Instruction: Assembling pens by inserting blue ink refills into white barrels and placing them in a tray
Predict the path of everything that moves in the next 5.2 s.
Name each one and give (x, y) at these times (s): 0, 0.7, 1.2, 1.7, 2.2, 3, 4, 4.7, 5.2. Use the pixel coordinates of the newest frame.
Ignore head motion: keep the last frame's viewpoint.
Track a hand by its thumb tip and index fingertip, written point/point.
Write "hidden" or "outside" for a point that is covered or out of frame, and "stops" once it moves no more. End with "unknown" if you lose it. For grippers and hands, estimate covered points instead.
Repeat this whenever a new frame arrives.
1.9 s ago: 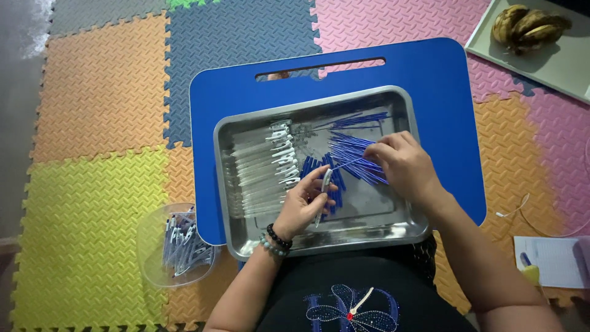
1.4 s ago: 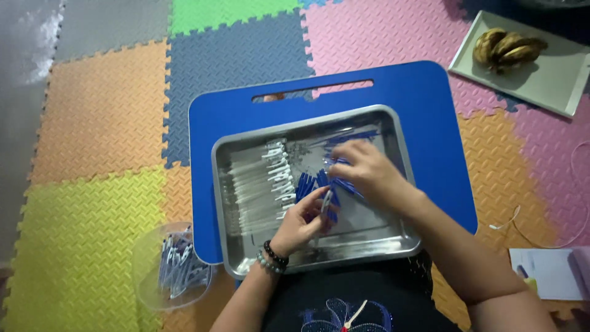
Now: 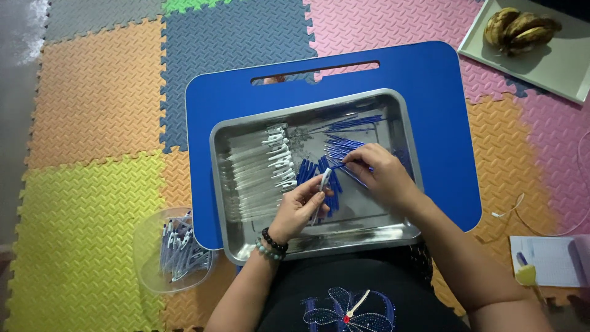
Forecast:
clear pen barrel with white clip: (321, 192) (326, 191) (325, 191) (324, 190) (156, 220) hidden hidden hidden hidden
clear pen barrel with white clip: hidden hidden hidden hidden hidden (289, 215) (295, 208) (301, 204) (305, 206)
left hand: (322, 195)/(324, 175) (325, 198)/(330, 183) (324, 196)/(328, 182) (323, 196)/(328, 183) (156, 235)/(155, 219) (287, 222)/(289, 214) (295, 210)/(297, 200) (301, 211)/(301, 200) (305, 214)/(304, 194)
right hand: (349, 165)/(348, 160) (338, 160)/(335, 156) (335, 167)/(333, 165) (334, 169)/(332, 167) (311, 153)/(317, 150) (324, 169)/(320, 160) (351, 185)/(354, 177) (336, 177)/(331, 179) (328, 182)/(325, 182)

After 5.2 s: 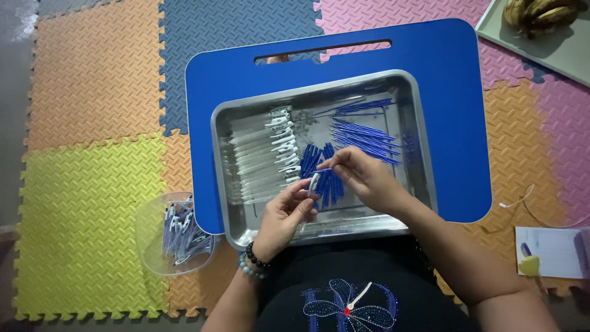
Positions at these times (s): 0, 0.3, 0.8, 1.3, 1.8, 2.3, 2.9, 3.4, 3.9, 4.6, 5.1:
clear pen barrel with white clip: (311, 192) (305, 191) (312, 198) (300, 192) (304, 190) (311, 196) (313, 196) (315, 197) (266, 186) hidden hidden
blue pen plunger: hidden hidden hidden hidden (335, 167) (332, 174) (329, 175) (330, 178) hidden hidden hidden
left hand: (310, 200)/(310, 180) (306, 199)/(306, 181) (312, 204)/(314, 188) (301, 197)/(301, 182) (305, 198)/(306, 184) (310, 203)/(314, 191) (313, 205)/(315, 193) (314, 206)/(314, 195) (267, 195)/(266, 184) (276, 208)/(278, 199) (284, 199)/(285, 194)
right hand: (336, 168)/(333, 168) (351, 155)/(349, 152) (347, 156)/(341, 159) (348, 180)/(354, 168) (347, 174)/(346, 166) (343, 170)/(341, 161) (333, 175)/(333, 170) (331, 179)/(330, 174) (334, 151)/(331, 148) (317, 142)/(320, 137) (314, 160)/(314, 153)

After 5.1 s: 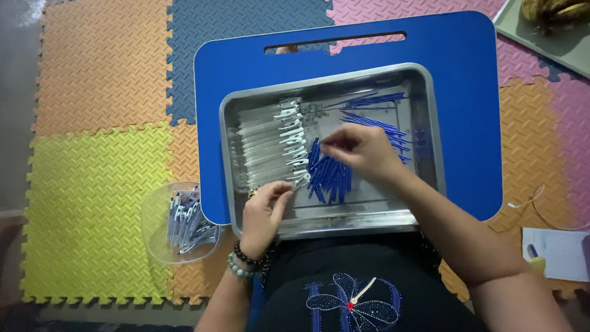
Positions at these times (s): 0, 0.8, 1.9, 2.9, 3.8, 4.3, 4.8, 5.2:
clear pen barrel with white clip: (288, 184) (310, 187) (311, 186) (297, 185) (309, 190) (312, 193) (313, 193) (310, 187)
left hand: (292, 192)/(292, 187) (308, 194)/(306, 183) (312, 195)/(310, 179) (300, 192)/(293, 173) (307, 193)/(307, 178) stops
right hand: (324, 153)/(324, 146) (335, 168)/(330, 165) (365, 162)/(359, 157) (326, 169)/(334, 170) (327, 160)/(322, 156) (328, 159)/(322, 155) (328, 165)/(322, 160) (339, 159)/(336, 154)

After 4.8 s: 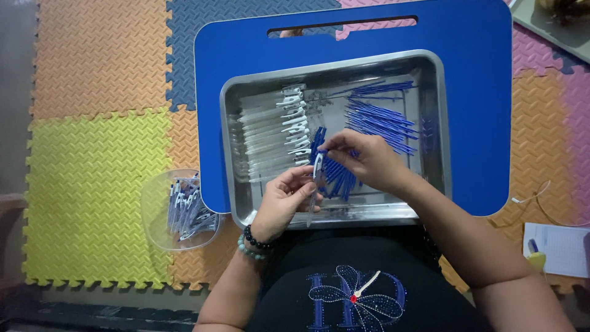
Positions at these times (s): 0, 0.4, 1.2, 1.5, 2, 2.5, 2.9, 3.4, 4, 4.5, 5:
clear pen barrel with white clip: (315, 183) (312, 176) (317, 176) (319, 176) (318, 175) (318, 178) (172, 164) hidden hidden hidden hidden
clear pen barrel with white clip: hidden hidden hidden hidden hidden hidden hidden (281, 176) (305, 173) (313, 177) (302, 176)
blue pen plunger: (324, 150) (332, 146) (338, 147) (337, 150) (333, 152) (333, 157) hidden hidden hidden hidden hidden
left hand: (315, 184)/(316, 167) (312, 182)/(313, 166) (316, 187)/(318, 172) (315, 187)/(317, 174) (314, 187)/(317, 174) (315, 188)/(318, 176) (174, 177)/(170, 167) (270, 184)/(275, 177) (305, 181)/(307, 173) (313, 184)/(317, 174) (302, 178)/(306, 171)
right hand: (332, 154)/(326, 148) (343, 147)/(340, 143) (344, 148)/(342, 135) (342, 147)/(341, 140) (339, 148)/(335, 148) (334, 155)/(330, 156) (343, 118)/(345, 115) (324, 121)/(332, 115) (320, 151)/(318, 143) (324, 155)/(325, 146) (380, 143)/(382, 135)

